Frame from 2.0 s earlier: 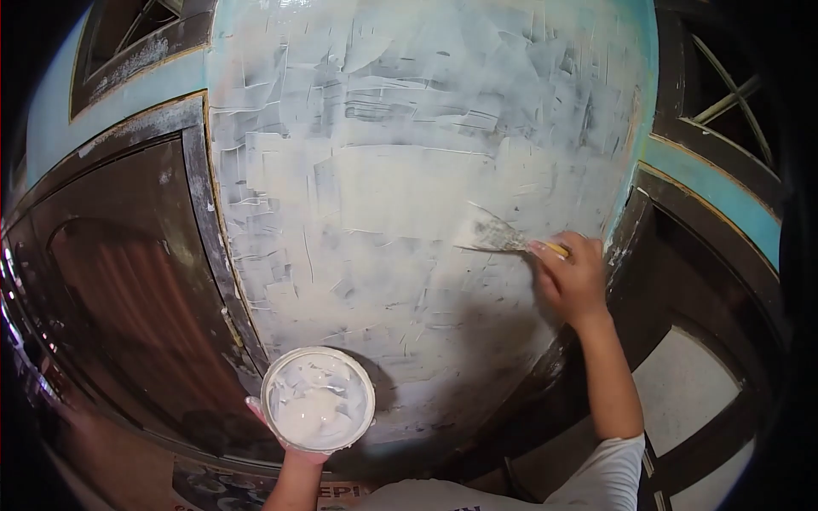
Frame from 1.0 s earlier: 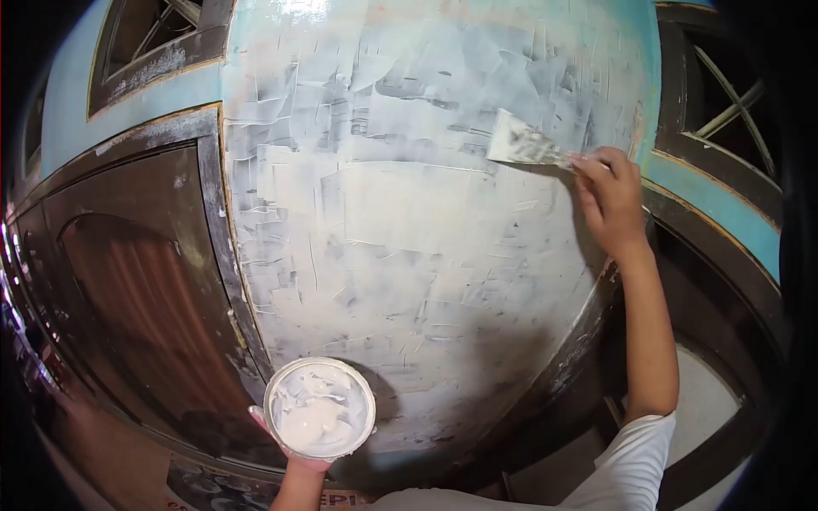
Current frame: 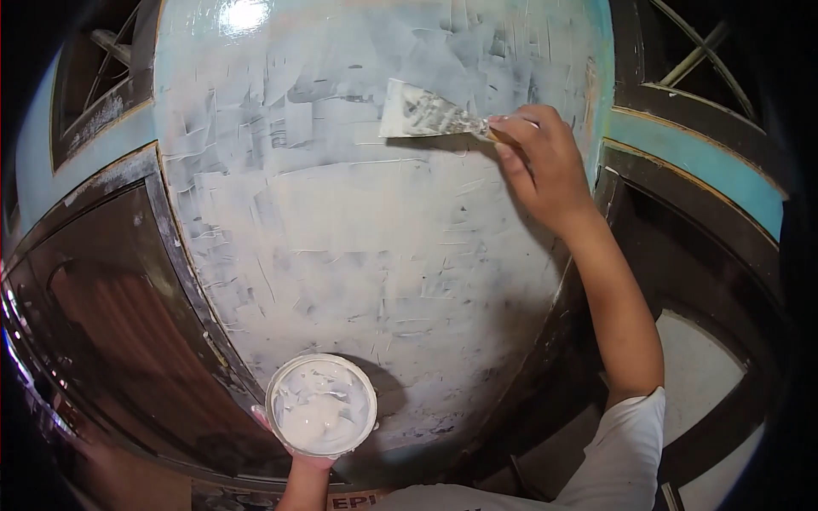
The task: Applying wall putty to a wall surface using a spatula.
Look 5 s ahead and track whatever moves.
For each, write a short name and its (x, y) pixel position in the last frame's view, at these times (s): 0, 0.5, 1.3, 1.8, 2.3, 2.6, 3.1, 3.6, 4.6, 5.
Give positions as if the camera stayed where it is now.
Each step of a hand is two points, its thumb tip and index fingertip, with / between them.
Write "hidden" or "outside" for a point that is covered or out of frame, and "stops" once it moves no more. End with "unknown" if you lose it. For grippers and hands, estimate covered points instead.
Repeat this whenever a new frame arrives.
putty knife with yellow handle: (455, 120) (510, 114) (452, 136) (519, 148) (503, 113) (463, 107) (473, 119) (529, 175) (518, 165) (502, 184)
round white tub of putty: (321, 405) (313, 409) (319, 409) (319, 411) (324, 412) (325, 407) (326, 409) (313, 413) (333, 428) (332, 427)
left hand: (247, 409)/(304, 366) (245, 414)/(296, 372) (248, 414)/(302, 372) (251, 418)/(306, 372) (258, 415)/(316, 373) (259, 409)/(317, 370) (259, 411)/(319, 374) (244, 419)/(297, 375) (260, 449)/(309, 391) (259, 447)/(304, 390)
right hand: (503, 147)/(495, 123) (553, 150)/(549, 123) (508, 158)/(498, 137) (557, 169)/(550, 150) (539, 143)/(535, 122) (512, 136)/(506, 112) (516, 154)/(514, 131) (556, 207)/(559, 188) (543, 198)/(546, 176) (527, 219)/(530, 198)

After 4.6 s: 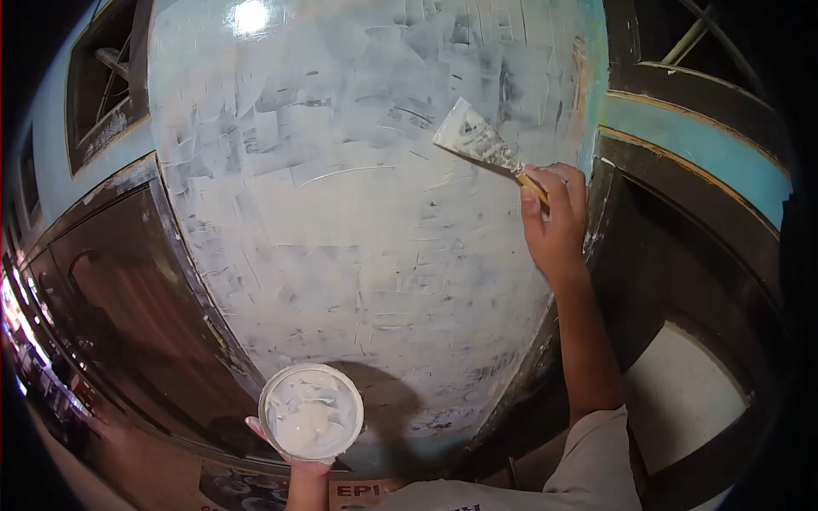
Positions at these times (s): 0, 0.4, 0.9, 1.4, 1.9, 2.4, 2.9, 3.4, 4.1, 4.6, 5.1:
putty knife with yellow handle: (496, 155) (483, 176) (485, 201) (447, 136) (543, 222) (425, 349) (385, 388) (388, 379) (437, 157) (445, 131) (466, 158)
round white tub of putty: (311, 413) (313, 412) (314, 407) (323, 402) (313, 403) (332, 397) (348, 398) (339, 393) (334, 364) (330, 372) (331, 376)
left hand: (241, 425)/(292, 376) (243, 423)/(290, 375) (247, 418)/(296, 371) (256, 408)/(303, 367) (247, 411)/(295, 367) (260, 403)/(313, 365) (276, 407)/(329, 371) (269, 402)/(314, 363) (257, 378)/(306, 328) (262, 383)/(314, 335) (258, 385)/(312, 339)
right hand: (526, 189)/(525, 165) (511, 213)/(511, 189) (511, 240)/(514, 218) (478, 181)/(481, 156) (548, 264)/(560, 245) (472, 351)/(454, 343) (420, 401)/(407, 379) (427, 388)/(413, 374) (479, 200)/(469, 175) (486, 173)/(478, 143) (501, 204)/(500, 173)

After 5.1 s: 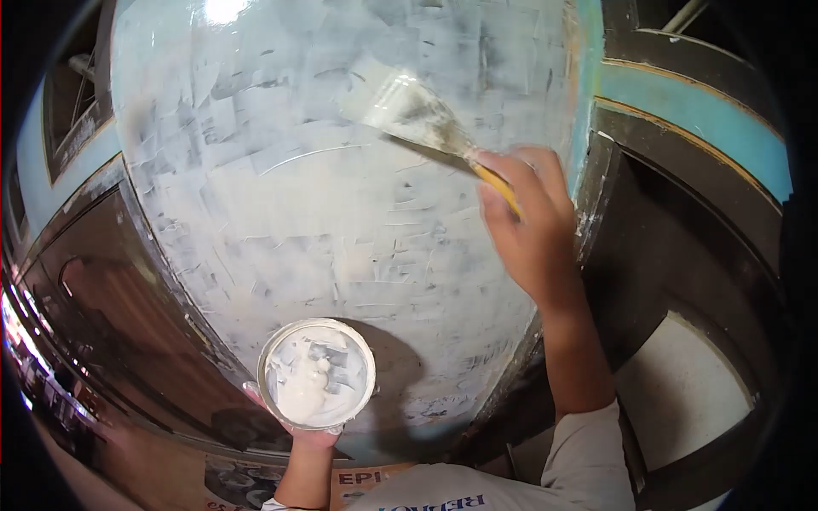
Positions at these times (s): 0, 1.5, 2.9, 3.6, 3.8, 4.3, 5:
putty knife with yellow handle: (450, 139) (487, 286) (409, 103) (415, 110) (422, 115) (438, 132) (465, 164)
round white tub of putty: (317, 374) (293, 394) (326, 400) (325, 393) stops
left hand: (243, 386)/(295, 336) (232, 401)/(276, 364) (253, 414)/(308, 361) (248, 406)/(310, 355) stops
right hand: (490, 189)/(488, 155) (515, 318)/(505, 304) (452, 147)/(432, 119) (461, 157)/(447, 129) (466, 164)/(452, 136) (475, 178)/(466, 152) (494, 210)/(489, 186)

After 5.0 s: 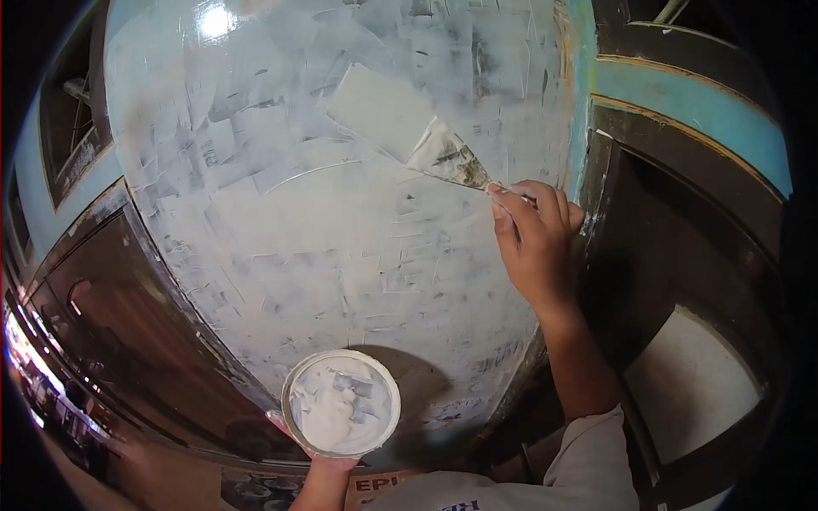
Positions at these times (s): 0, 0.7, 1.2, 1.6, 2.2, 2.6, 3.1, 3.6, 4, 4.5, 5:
putty knife with yellow handle: (468, 170) (533, 208) (391, 395) (417, 376) (403, 384) (380, 404) (372, 396) (339, 389) (297, 300) (298, 271) (299, 280)
round white tub of putty: (343, 404) (346, 404) (338, 416) (327, 434) (328, 421) (344, 416) (343, 413) (317, 414) (307, 415) (300, 416) hidden
right hand: (499, 214)/(493, 191) (547, 245)/(549, 221) (418, 404)/(409, 386) (438, 387)/(432, 373) (434, 389)/(420, 380) (406, 411)/(392, 397) (398, 405)/(384, 390) (382, 393)/(361, 386) (339, 308)/(313, 301) (345, 279)/(318, 271) (347, 289)/(318, 279)

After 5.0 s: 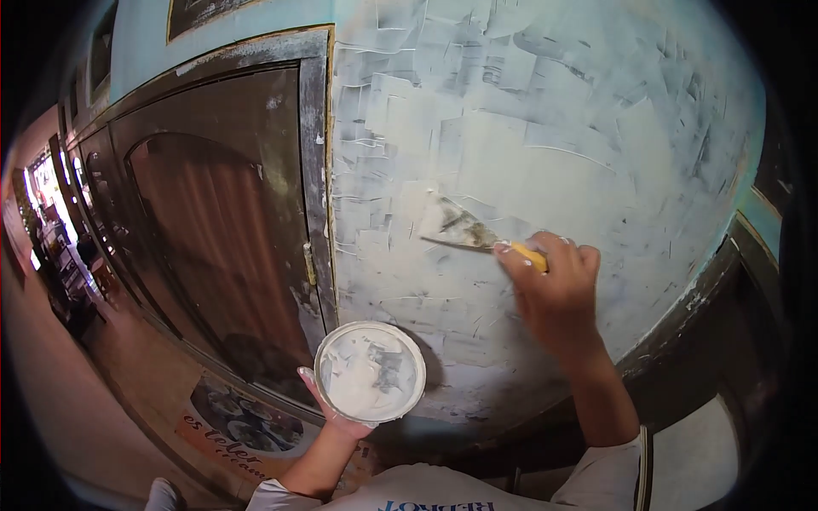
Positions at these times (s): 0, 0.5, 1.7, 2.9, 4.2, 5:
putty knife with yellow handle: (479, 238) (469, 244) (473, 377) (448, 379) (436, 298) (451, 295)
round white tub of putty: hidden hidden (423, 395) (392, 393) (350, 320) (374, 322)
right hand: (521, 267)/(507, 246) (508, 271)/(490, 254) (502, 392)/(495, 379) (482, 386)/(469, 374) (489, 303)/(478, 318) (513, 316)/(493, 297)

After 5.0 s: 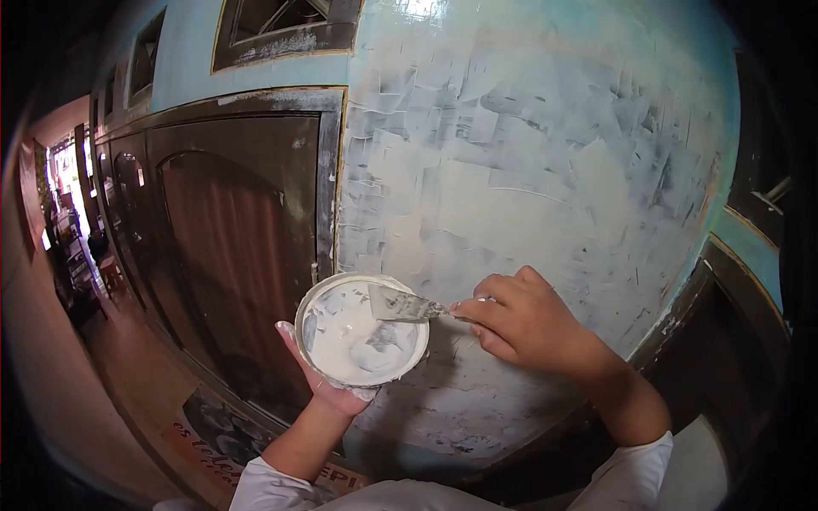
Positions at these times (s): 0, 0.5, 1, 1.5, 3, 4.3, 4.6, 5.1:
putty knife with yellow handle: (427, 309) (448, 305) (595, 80) (603, 19) (576, 80) (618, 34) (597, 84) (611, 92)
round white tub of putty: (362, 330) (370, 332) (365, 332) hidden (343, 345) (356, 342) stops
right hand: (481, 331)/(461, 311) (497, 310)/(482, 319) (623, 139)/(621, 105) (610, 53)/(621, 33) (576, 127)/(593, 102) (618, 66)/(632, 49) (598, 127)/(613, 110) (607, 135)/(622, 122)

